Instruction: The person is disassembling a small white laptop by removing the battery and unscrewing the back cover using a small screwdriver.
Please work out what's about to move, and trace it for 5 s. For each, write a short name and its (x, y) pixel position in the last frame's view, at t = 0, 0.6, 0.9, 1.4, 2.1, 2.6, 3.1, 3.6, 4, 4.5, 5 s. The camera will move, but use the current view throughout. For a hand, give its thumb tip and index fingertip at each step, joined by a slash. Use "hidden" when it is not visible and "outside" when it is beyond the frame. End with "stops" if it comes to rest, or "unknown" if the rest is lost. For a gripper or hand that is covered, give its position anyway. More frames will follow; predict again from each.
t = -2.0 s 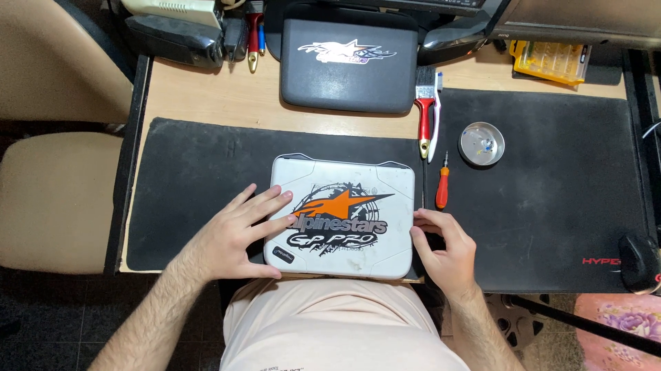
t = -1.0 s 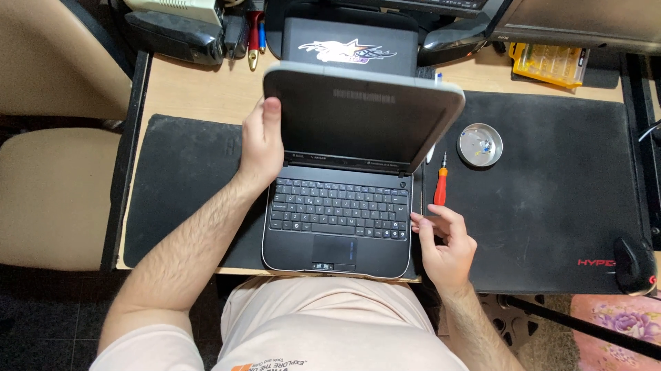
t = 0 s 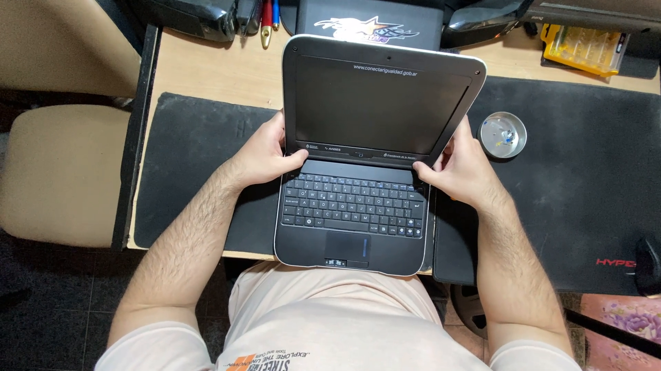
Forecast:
small white laptop: (356, 180) (357, 183) (357, 182) (359, 181) (358, 195) (357, 207) (353, 206) (352, 206) (367, 209) (418, 185) (312, 177)
left hand: (306, 154)/(311, 123) (305, 150)/(305, 98) (283, 81)/(299, 63) (285, 57)/(300, 73) (271, 132)/(300, 124) (294, 271)/(303, 214) (303, 270)/(302, 227) (332, 226)/(308, 166) (342, 227)/(316, 165) (385, 221)/(362, 159) (215, 175)/(299, 148)
right hand: (421, 170)/(441, 136) (422, 169)/(438, 142) (462, 103)/(450, 94) (480, 77)/(452, 98) (518, 151)/(469, 146) (445, 258)/(419, 237) (402, 252)/(393, 240) (416, 241)/(446, 200) (466, 227)/(429, 190) (426, 236)/(429, 203) (352, 224)/(347, 190)

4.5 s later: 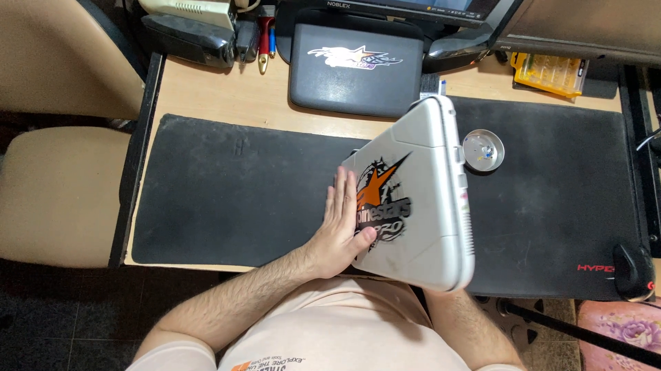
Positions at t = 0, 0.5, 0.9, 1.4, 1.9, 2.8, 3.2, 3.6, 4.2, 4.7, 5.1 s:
small white laptop: (407, 196) (307, 188) (324, 201) (344, 212) stops
laptop battery: hidden (338, 142) (331, 161) (350, 171) (352, 174) (353, 175) (355, 174) (354, 175) (354, 174) stops
small red-orange screwdriver: (446, 188) (446, 188) (446, 188) (446, 188) (445, 182) (424, 165) (426, 167) (425, 169) (417, 170) (405, 179) (402, 184)
left hand: (377, 228)/(354, 171) (215, 186)/(295, 160) (273, 196)/(261, 157) (291, 210)/(277, 168) (304, 209)/(315, 187) (352, 190)/(356, 160) (357, 192)/(356, 161) (365, 191)/(356, 163) (341, 191)/(346, 163) (339, 186)/(337, 173) (341, 176)/(341, 168)
right hand: (417, 245)/(418, 214) (345, 232)/(340, 200) (389, 217)/(399, 186) (400, 225)/(413, 199) (435, 192)/(447, 180) (406, 199)/(412, 177) (406, 209)/(420, 183) (405, 210)/(417, 180) (392, 200)/(419, 183) (382, 189)/(401, 183) (381, 180)/(399, 182)

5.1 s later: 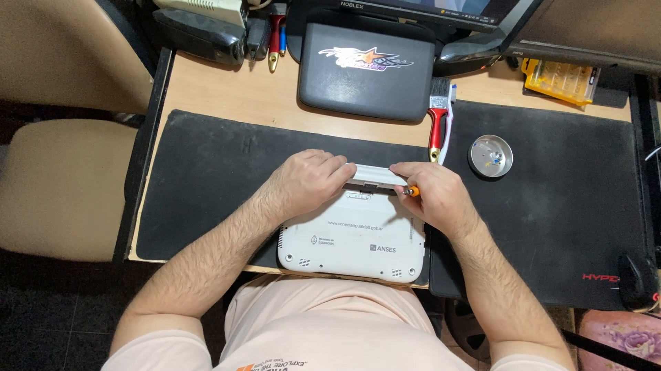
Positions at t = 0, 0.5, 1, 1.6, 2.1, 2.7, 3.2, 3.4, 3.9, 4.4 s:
laptop battery: (362, 174) (370, 165) (344, 152) (243, 128) (239, 132) (213, 128) (212, 124) (212, 122) (213, 124) (218, 102)
small red-orange screwdriver: (412, 191) (442, 176) (445, 164) (440, 172) stops
left hand: (348, 179)/(348, 171) (348, 171)/(346, 150) (333, 161)/(331, 130) (239, 140)/(236, 112) (243, 148)/(263, 125) (216, 145)/(237, 118) (214, 141)/(237, 115) (214, 139)/(237, 114) (216, 140)/(239, 116) (228, 115)/(238, 101)
right hand: (389, 185)/(407, 188) (395, 171)/(430, 184) (429, 161)/(432, 171) (455, 162)/(433, 177) (455, 163)/(434, 177) (452, 163)/(433, 176) (446, 163)/(431, 176) (445, 163)/(431, 176) stops

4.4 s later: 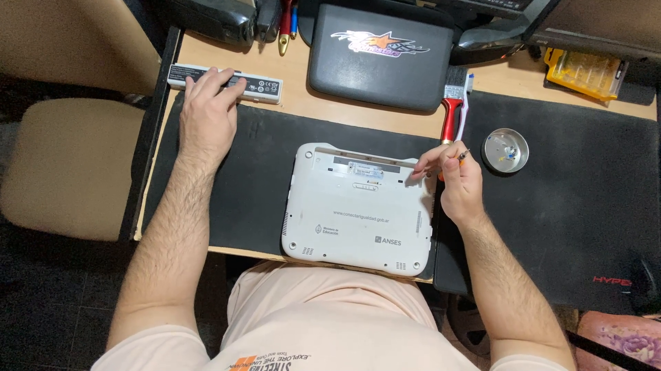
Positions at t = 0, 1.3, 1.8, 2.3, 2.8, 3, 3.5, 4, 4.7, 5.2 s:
small red-orange screwdriver: (452, 165) (446, 155) (419, 160) (499, 143) (473, 162) (468, 166) (447, 164) (421, 172) stops
round metal screw tin: (505, 150) (505, 150) (505, 150) (504, 149) (477, 172) (472, 177) (481, 174) stops
left hand: (235, 98)/(246, 84) (328, 150)/(341, 147) (339, 158)/(340, 157) (338, 157)/(338, 158) (338, 156)/(338, 156) (337, 156)/(336, 156) (338, 155)/(336, 155) (339, 156)/(336, 157) (343, 159)/(349, 158) (352, 163)/(355, 157)
right hand: (452, 156)/(439, 171) (427, 158)/(450, 136) (406, 163)/(416, 147) (482, 162)/(499, 146) (460, 183)/(471, 169) (456, 186)/(465, 174) (433, 161)/(450, 149) (411, 168)/(415, 169) (425, 163)/(428, 156) (425, 166)/(427, 162)

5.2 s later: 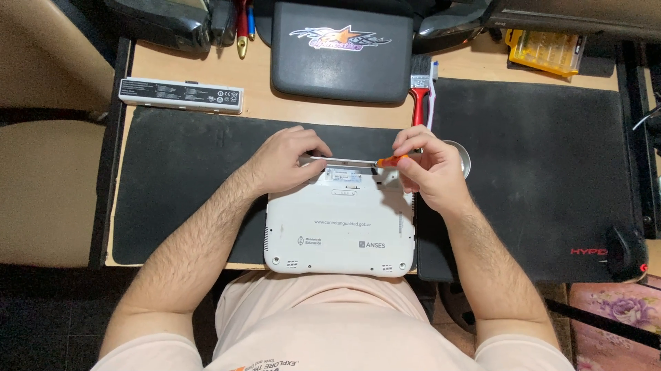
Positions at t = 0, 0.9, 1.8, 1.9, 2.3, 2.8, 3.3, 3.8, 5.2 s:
small red-orange screwdriver: (390, 162) (393, 161) (396, 161) (394, 160) (390, 155) (448, 135) (473, 123) (412, 151) (364, 161)
right hand: (397, 158)/(398, 155) (403, 155)/(386, 155) (404, 161)/(394, 144) (395, 162)/(396, 150) (388, 160)/(384, 146) (461, 128)/(453, 114) (453, 135)/(458, 135) (388, 160)/(394, 148) (361, 163)/(355, 149)

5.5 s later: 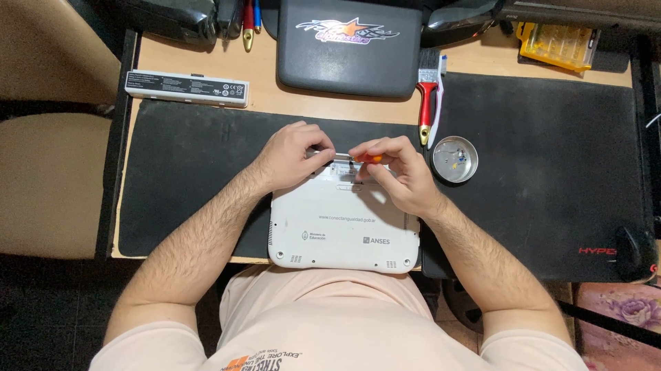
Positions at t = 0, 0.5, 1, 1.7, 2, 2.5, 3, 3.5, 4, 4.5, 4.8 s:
small red-orange screwdriver: (371, 158) (375, 162) (374, 160) (375, 165) (376, 161) (374, 155) (442, 130) (468, 118) (458, 118) (370, 143) (342, 138)
left hand: (332, 152)/(331, 154) (331, 152)/(331, 153) (331, 152)/(331, 153) (332, 152)/(330, 153) (332, 152)/(330, 153) (332, 152)/(331, 153) (331, 153)/(329, 154) (331, 152)/(329, 153) (323, 143)/(326, 150) (318, 139)/(315, 145) (313, 139)/(314, 147)
right hand: (370, 164)/(369, 153) (373, 172)/(384, 158) (375, 167)/(367, 160) (367, 177)/(376, 162) (369, 173)/(377, 147) (384, 158)/(364, 139) (430, 143)/(435, 124) (446, 136)/(448, 133) (439, 135)/(438, 136) (355, 154)/(359, 127) (335, 145)/(335, 124)

